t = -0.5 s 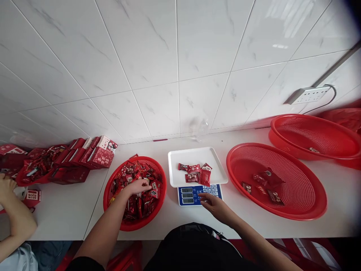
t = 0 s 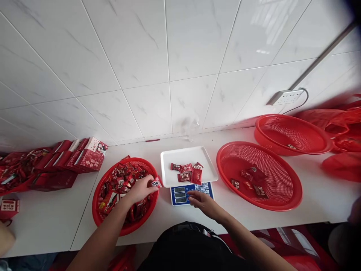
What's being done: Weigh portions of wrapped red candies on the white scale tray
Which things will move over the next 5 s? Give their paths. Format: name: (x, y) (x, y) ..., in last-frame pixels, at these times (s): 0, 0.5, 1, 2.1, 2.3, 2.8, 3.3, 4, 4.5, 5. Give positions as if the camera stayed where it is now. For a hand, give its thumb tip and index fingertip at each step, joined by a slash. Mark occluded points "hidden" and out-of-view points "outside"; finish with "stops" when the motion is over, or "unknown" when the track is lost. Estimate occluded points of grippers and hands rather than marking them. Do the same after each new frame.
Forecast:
red plastic mesh basket: (292, 135) (292, 135) (292, 135) (292, 135) (292, 135) (292, 135) (292, 135) (292, 135) (271, 170) (264, 176)
flat red candy packet: (196, 176) (195, 174) (194, 172) (202, 161) (198, 164) (184, 197) (173, 198) (138, 187) (140, 184) (141, 185)
small red and white candy: (156, 183) (171, 187) hidden (175, 168) (180, 168) (177, 166) stops
left hand: (158, 188)/(156, 186) (176, 189)/(174, 177) (170, 199)/(171, 192) (181, 172)/(172, 164) (186, 174)/(178, 164) (185, 191)/(189, 192) (175, 193)/(177, 194) (142, 187)/(141, 189) stops
right hand: (189, 197)/(185, 193) (190, 171)/(189, 172) (197, 175)/(192, 169) (204, 166)/(203, 156) (201, 169)/(199, 161) (193, 199)/(190, 187) (215, 182)/(214, 179) (220, 176)/(219, 171) (232, 177)/(237, 170) (180, 179)/(180, 162)

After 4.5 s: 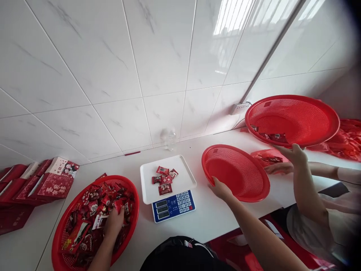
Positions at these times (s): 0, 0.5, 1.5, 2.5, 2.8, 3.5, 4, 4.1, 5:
flat red candy packet: (118, 206) (118, 208) (119, 208) (116, 209) (124, 202) (171, 196) (178, 181) (175, 179) (171, 183)
bunch of red wrapped candies: (165, 180) (164, 180) (213, 170) (222, 182) stops
white candy with red label: hidden hidden hidden (109, 205) (119, 198) (162, 178) stops
small red wrapped candy: hidden hidden hidden hidden hidden hidden (129, 211) (130, 210) (143, 200)
left hand: (122, 206)/(121, 209) (122, 208)/(121, 211) (123, 209)/(122, 212) (118, 212)/(116, 208) (123, 206)/(124, 206) (172, 199)/(172, 199) (131, 216)/(127, 199) (132, 218)/(127, 199) (139, 192)/(143, 190)
right hand: (208, 182)/(212, 175) (160, 193)/(160, 175) (212, 169)/(214, 164) (200, 174)/(200, 167) (198, 184)/(199, 176) (172, 198)/(171, 194) (181, 183)/(184, 176) (178, 184)/(183, 175) (163, 203)/(162, 200)

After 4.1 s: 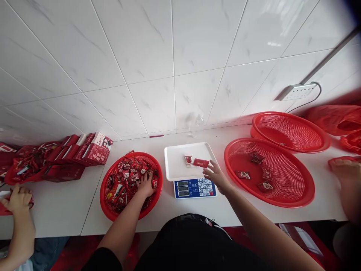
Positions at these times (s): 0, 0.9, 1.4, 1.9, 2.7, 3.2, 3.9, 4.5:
small red wrapped candy: (155, 183) (169, 176) (191, 171) (187, 168) stops
red and white wrapped candy: hidden (159, 167) (172, 168) (169, 179) (153, 170) (190, 158) stops
left hand: (156, 189)/(152, 173) (166, 168)/(169, 167) (180, 169)/(179, 170) (174, 182)/(174, 184) (155, 174)/(154, 167) (162, 175)/(161, 165) (139, 181)/(140, 182) (145, 178)/(146, 181)
right hand: (204, 168)/(208, 160) (189, 181)/(186, 179) (197, 174)/(197, 173) (189, 189)/(188, 186) (191, 187)/(188, 186) (198, 164)/(199, 159) (196, 185)/(194, 184) (196, 188)/(194, 186)

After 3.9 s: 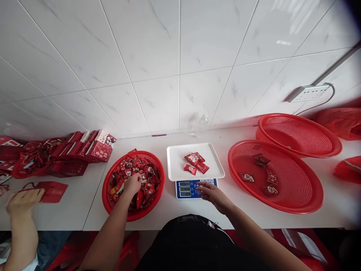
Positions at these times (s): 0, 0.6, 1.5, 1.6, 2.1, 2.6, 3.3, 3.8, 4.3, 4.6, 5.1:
red plastic mesh basket: (275, 176) (275, 176) (275, 176) (275, 176) (275, 176) (275, 176) (291, 155) (317, 148) (308, 134) stops
red plastic mesh basket: (298, 135) (298, 135) (298, 135) (298, 135) (298, 135) (298, 135) (298, 135) (298, 135) (321, 150) (298, 172) (280, 178)
left hand: (141, 179)/(142, 180) (147, 177)/(148, 180) (182, 190)/(179, 194) (189, 189)/(187, 192) (149, 175)/(151, 174) (144, 187)/(140, 178) (140, 189)/(130, 182) (140, 187)/(132, 182) (140, 187)/(133, 181) (141, 188)/(133, 181) (159, 185)/(152, 176)
right hand: (199, 186)/(197, 184) (199, 189)/(197, 187) (189, 191)/(186, 185) (189, 186)/(187, 182) (215, 182)/(213, 177) (235, 176)/(235, 171) (256, 172)/(270, 166) (327, 146)/outside (284, 146)/(295, 135) (247, 174)/(249, 167) (198, 169)/(201, 156)

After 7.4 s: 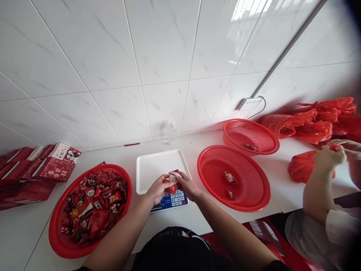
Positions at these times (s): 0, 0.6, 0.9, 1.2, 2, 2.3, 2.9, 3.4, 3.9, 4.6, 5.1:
flat red candy packet: (173, 187) (177, 209) (179, 206) (186, 205) hidden hidden hidden hidden hidden hidden hidden
white candy with red label: (172, 178) (176, 190) (221, 168) stops
bright red wrapped candy: hidden hidden hidden hidden hidden hidden (135, 191) (166, 171) (168, 167) stops
dark red candy with white picture: hidden hidden hidden hidden hidden hidden (115, 206) (138, 192) (148, 173) stops
red candy with white label: hidden hidden hidden hidden hidden hidden (122, 210) (140, 201) (143, 203) (123, 209) (106, 203)
dark red wrapped candy: hidden hidden hidden hidden hidden hidden (118, 192) (133, 186) (138, 187) (160, 194) (157, 204)
left hand: (174, 182)/(172, 178) (181, 199)/(176, 195) (178, 203)/(174, 194) (185, 206)/(183, 193) (118, 202)/(117, 189) (110, 199)/(112, 191) (124, 200)/(126, 184) (141, 189)/(142, 186) (145, 189)/(146, 189) (123, 205)/(124, 200) (105, 192)/(106, 188)
right hand: (176, 175)/(172, 174) (183, 193)/(180, 189) (213, 179)/(217, 170) (189, 202)/(184, 193) (169, 200)/(167, 189) (162, 206)/(160, 195) (140, 202)/(142, 194) (163, 178)/(167, 173) (155, 181)/(158, 176) (161, 186)/(163, 191) (158, 196)/(161, 200)

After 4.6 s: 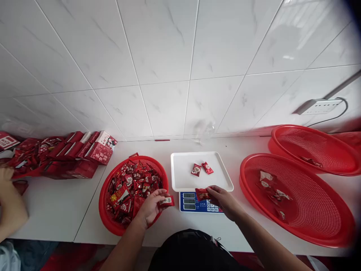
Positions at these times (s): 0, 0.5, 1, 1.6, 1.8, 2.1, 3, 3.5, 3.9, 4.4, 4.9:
red plastic mesh basket: (315, 151) (315, 151) (315, 151) (315, 151) (315, 151) (315, 151) (315, 151) (315, 151) (315, 151) (315, 151) (296, 191)
red candy with white label: (166, 201) (145, 191) hidden hidden hidden hidden hidden hidden hidden hidden hidden
dark red wrapped candy: (202, 194) (200, 204) (209, 206) (202, 205) (209, 208) (211, 210) (209, 167) (209, 167) hidden hidden hidden
red and gold candy packet: hidden hidden hidden (178, 186) (206, 182) (209, 185) stops
red candy with pale label: hidden hidden hidden (170, 190) (189, 191) (180, 198) (196, 200) (213, 173) (201, 173) stops
left hand: (166, 197)/(166, 192) (145, 180)/(145, 176) (151, 184)/(150, 183) (176, 176)/(174, 179) (193, 177)/(189, 173) (186, 188)/(185, 190) (189, 209)/(186, 202) (168, 197)/(167, 194) (164, 196)/(164, 192) (138, 189)/(132, 182) (155, 181)/(154, 174)
right hand: (206, 187)/(206, 191) (204, 196)/(206, 201) (214, 199)/(213, 204) (207, 197)/(209, 202) (213, 201)/(213, 205) (216, 204)/(216, 208) (200, 201)/(201, 202) (214, 178)/(217, 168) (202, 181)/(203, 170) (229, 191)/(230, 183) (246, 193)/(252, 185)

